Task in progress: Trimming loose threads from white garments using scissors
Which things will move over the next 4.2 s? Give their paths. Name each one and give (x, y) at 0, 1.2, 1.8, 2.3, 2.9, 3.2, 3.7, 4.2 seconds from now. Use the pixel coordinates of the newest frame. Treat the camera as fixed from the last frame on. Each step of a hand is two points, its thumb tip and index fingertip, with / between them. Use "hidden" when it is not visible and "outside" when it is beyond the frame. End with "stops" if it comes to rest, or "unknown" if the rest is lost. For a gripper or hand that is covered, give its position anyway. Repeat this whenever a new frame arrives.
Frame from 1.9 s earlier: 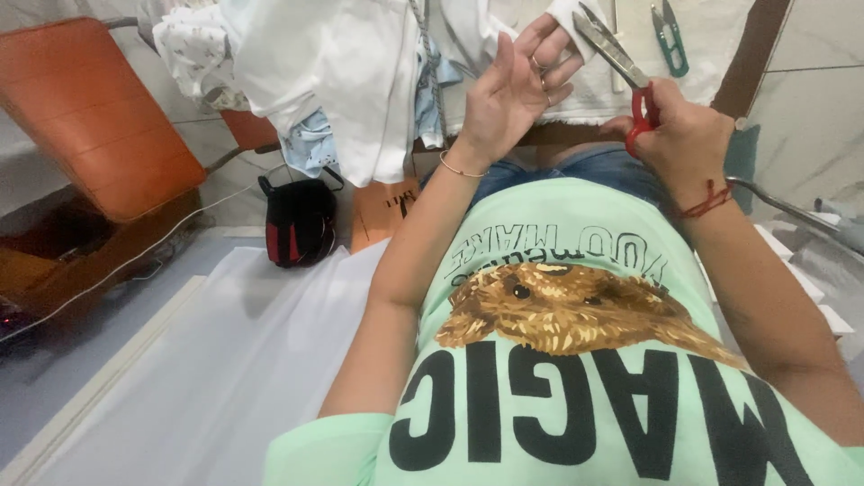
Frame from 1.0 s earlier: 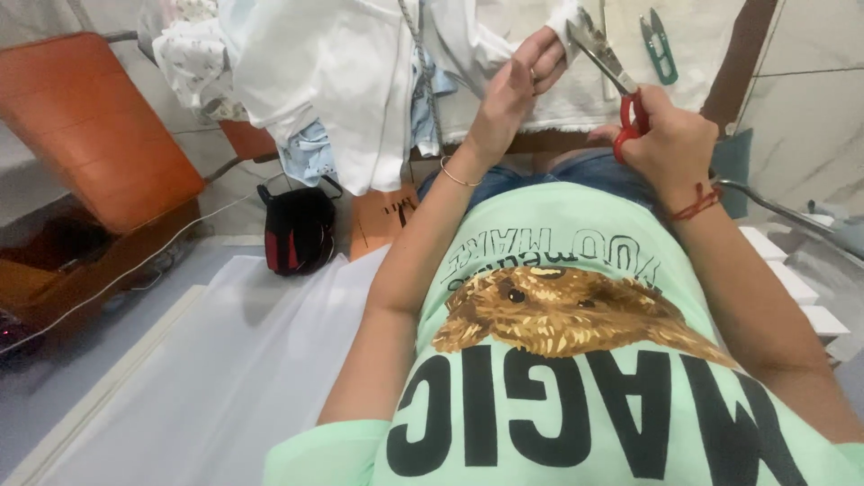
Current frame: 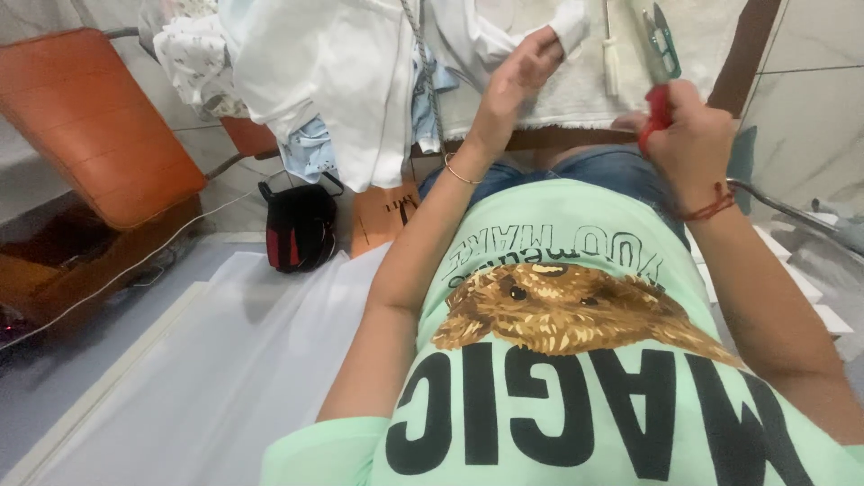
red-handled scissors: (656, 84) (694, 5) stops
small white garment: (486, 34) (512, 33) (514, 37) (516, 27) (512, 31) (506, 28) (504, 26) (496, 27)
left hand: (532, 67)/(562, 28) (550, 77)/(569, 62) (536, 66)/(552, 49) (536, 65)/(554, 41) (541, 63)/(554, 46) (543, 44)/(575, 22) (559, 53)/(571, 19) (552, 50)/(550, 14)
right hand: (612, 120)/(658, 105) outside (556, 94)/(572, 44) (747, 15)/outside (720, 8)/(727, 15) (669, 41)/(679, 31) (617, 38)/(629, 41) (643, 55)/(667, 27)

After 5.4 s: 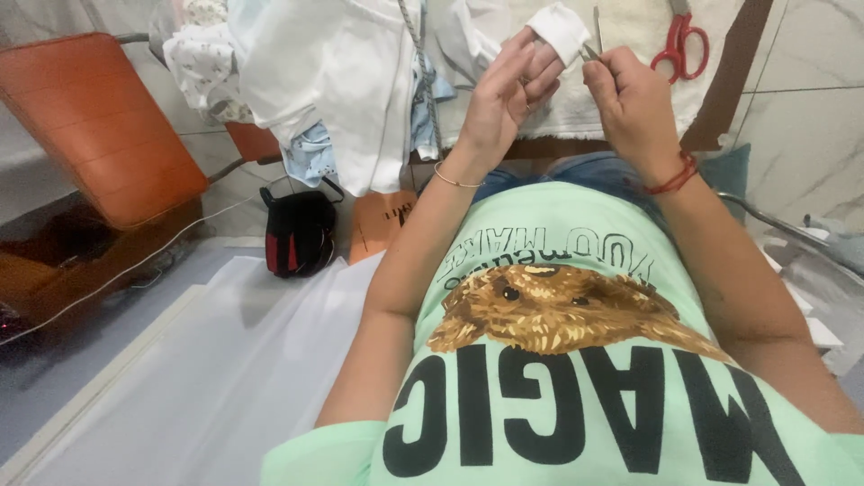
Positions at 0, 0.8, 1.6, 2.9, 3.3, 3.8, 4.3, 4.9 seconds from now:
green thread snips: (597, 59) (595, 57) (596, 62) hidden hidden (619, 31) stops
small white garment: (499, 34) (495, 32) (496, 34) (523, 48) (499, 41) (512, 42) (521, 54) (526, 58)
left hand: (530, 49)/(547, 22) (535, 53)/(547, 24) (541, 55)/(555, 27) (518, 65)/(487, 56) (527, 76)/(543, 69) (525, 86)/(530, 71) (516, 72)/(528, 65) (522, 67)/(528, 66)
right hand: (590, 65)/(597, 82) (595, 59)/(593, 86) (600, 57)/(597, 82) (616, 2)/(627, 4) (601, 40)/(598, 18) (564, 68)/(562, 64) (566, 75)/(564, 72) (584, 85)/(560, 57)

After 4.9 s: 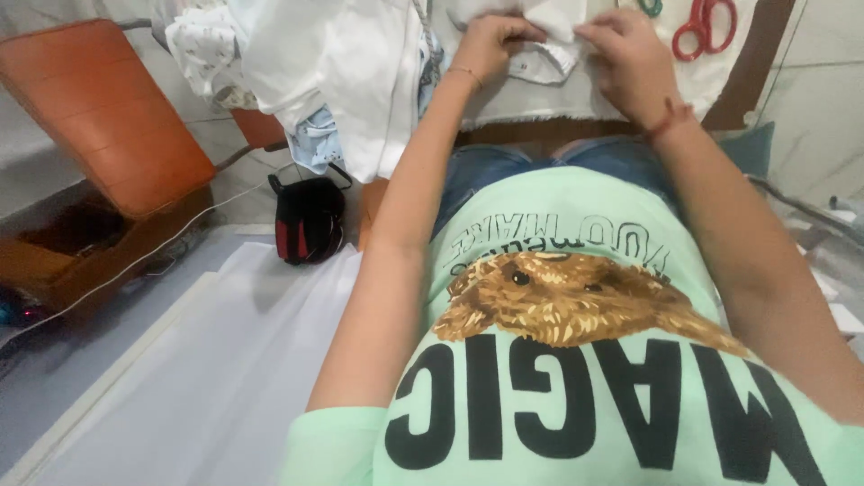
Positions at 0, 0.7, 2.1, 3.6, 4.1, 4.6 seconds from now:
small white garment: (540, 30) outside (567, 11) outside outside hidden
left hand: (536, 40)/(542, 39) (525, 55)/(539, 39) (595, 96)/(597, 24) outside unknown
right hand: (603, 58)/(578, 28) (731, 81)/(740, 80) (599, 32)/(602, 58) outside outside outside

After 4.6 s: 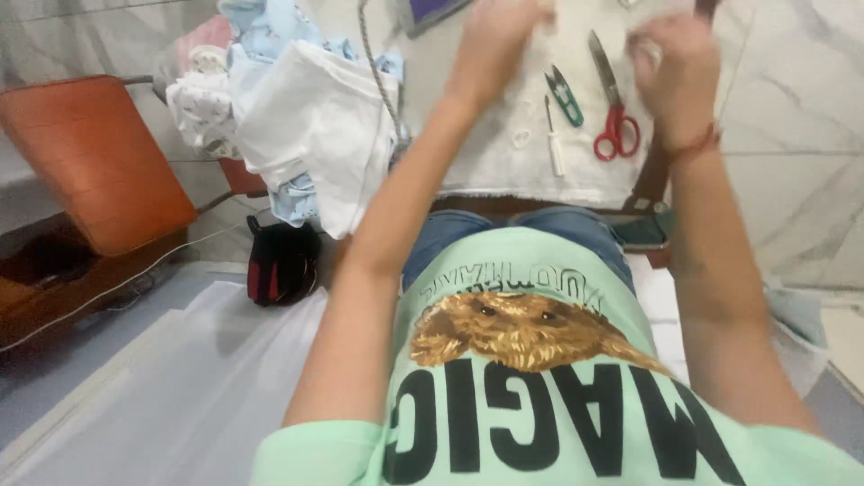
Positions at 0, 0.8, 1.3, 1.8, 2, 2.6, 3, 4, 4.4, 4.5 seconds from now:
green thread snips: (563, 96) (563, 96) (563, 96) (563, 96) hidden hidden hidden (516, 159) (593, 150) (577, 148)
white baby pants: (321, 124) (313, 152) (349, 195) (473, 251) (495, 244) (496, 211) (448, 190) (457, 195) (475, 196) (485, 199)
right hand: (653, 43)/(643, 33) (562, 139)/(577, 126) (487, 171)/(466, 166) (513, 240)/(505, 217) (530, 208)/(541, 177) (602, 120)/(608, 144) (610, 115)/(611, 117) (508, 167)/(530, 164) (542, 143)/(579, 158) (532, 156)/(561, 155)

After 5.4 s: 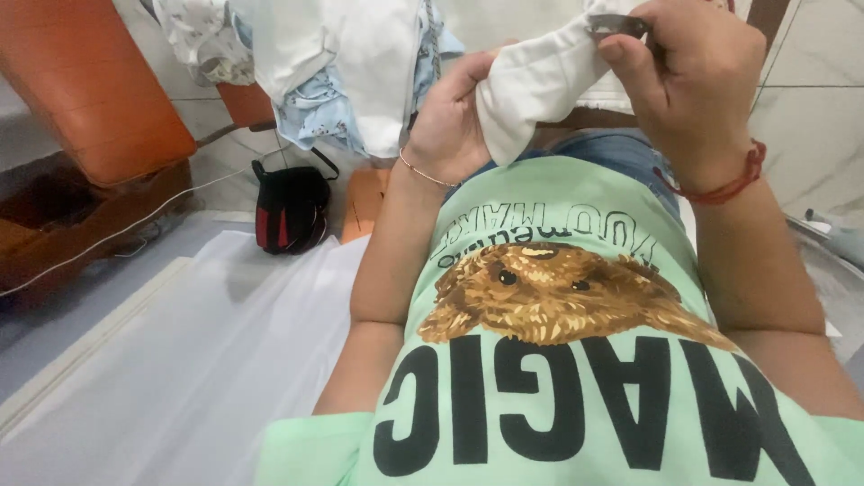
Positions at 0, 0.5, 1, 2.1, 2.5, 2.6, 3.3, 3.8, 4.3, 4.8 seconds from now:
green thread snips: (624, 26) (627, 76) (637, 58) (609, 75) (785, 39) (825, 31) (733, 10) (685, 8) (735, 2) (641, 98)
white baby pants: (540, 78) (538, 62) (539, 57) (547, 43) (526, 42) (556, 33) (582, 49) (587, 83) stops
left hand: (495, 57)/(531, 47) (497, 35)/(512, 43) (505, 41)/(510, 62) (520, 29)/(528, 42) (506, 26)/(514, 41) (549, 44)/(551, 57) (529, 49)/(515, 45) (582, 84)/(568, 27) (572, 67)/(559, 85) (573, 59)/(596, 77)
right hand: (617, 43)/(630, 44) (549, 102)/(584, 54) (592, 29)/(598, 39) (574, 60)/(580, 63) (830, 9)/(835, 39) (790, 5)/(771, 42) (639, 12)/(696, 39) (591, 49)/(668, 50) (611, 63)/(703, 54) (600, 122)/(657, 79)

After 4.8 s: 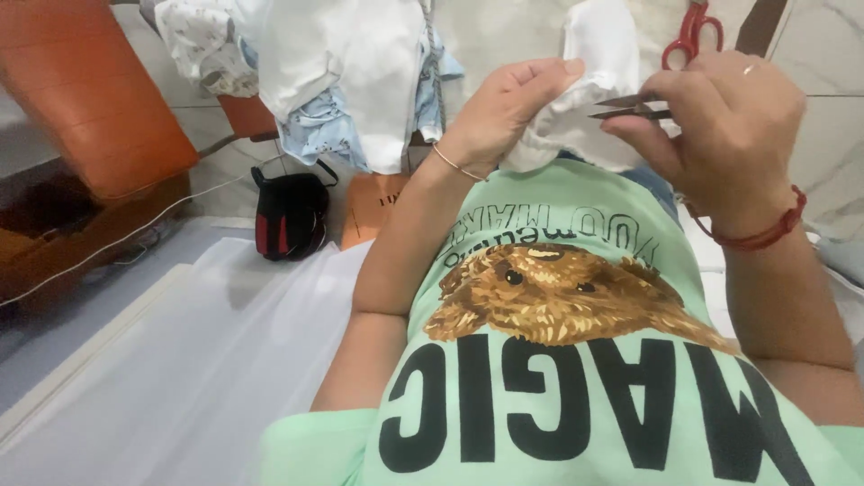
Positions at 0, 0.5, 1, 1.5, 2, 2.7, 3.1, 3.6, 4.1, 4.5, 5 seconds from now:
green thread snips: (641, 107) (633, 95) (645, 85) (850, 33) (692, 20) (636, 55) (618, 66) (594, 83) (774, 121) (744, 128) (656, 49)
white baby pants: (587, 94) (588, 100) (591, 86) (593, 75) (572, 59) (535, 42) (526, 34) (522, 23) (585, 60) (518, 54) (498, 57)
left hand: (576, 70)/(598, 87) (584, 72)/(600, 95) (583, 62)/(569, 99) (568, 45)/(570, 75) (575, 59)/(549, 6) (539, 26)/(508, 51) (552, 33)/(536, 47) (568, 51)/(550, 65) (577, 116)/(569, 108) (434, 81)/(431, 48) (617, 56)/(597, 51)
right hand: (603, 129)/(655, 90) (600, 121)/(658, 86) (622, 103)/(672, 86) outside/(801, 25) (597, 48)/(661, 69) (575, 52)/(591, 48) (554, 65)/(578, 57) (612, 90)/(590, 66) (732, 124)/(760, 114) (714, 123)/(749, 128) (646, 70)/(670, 55)

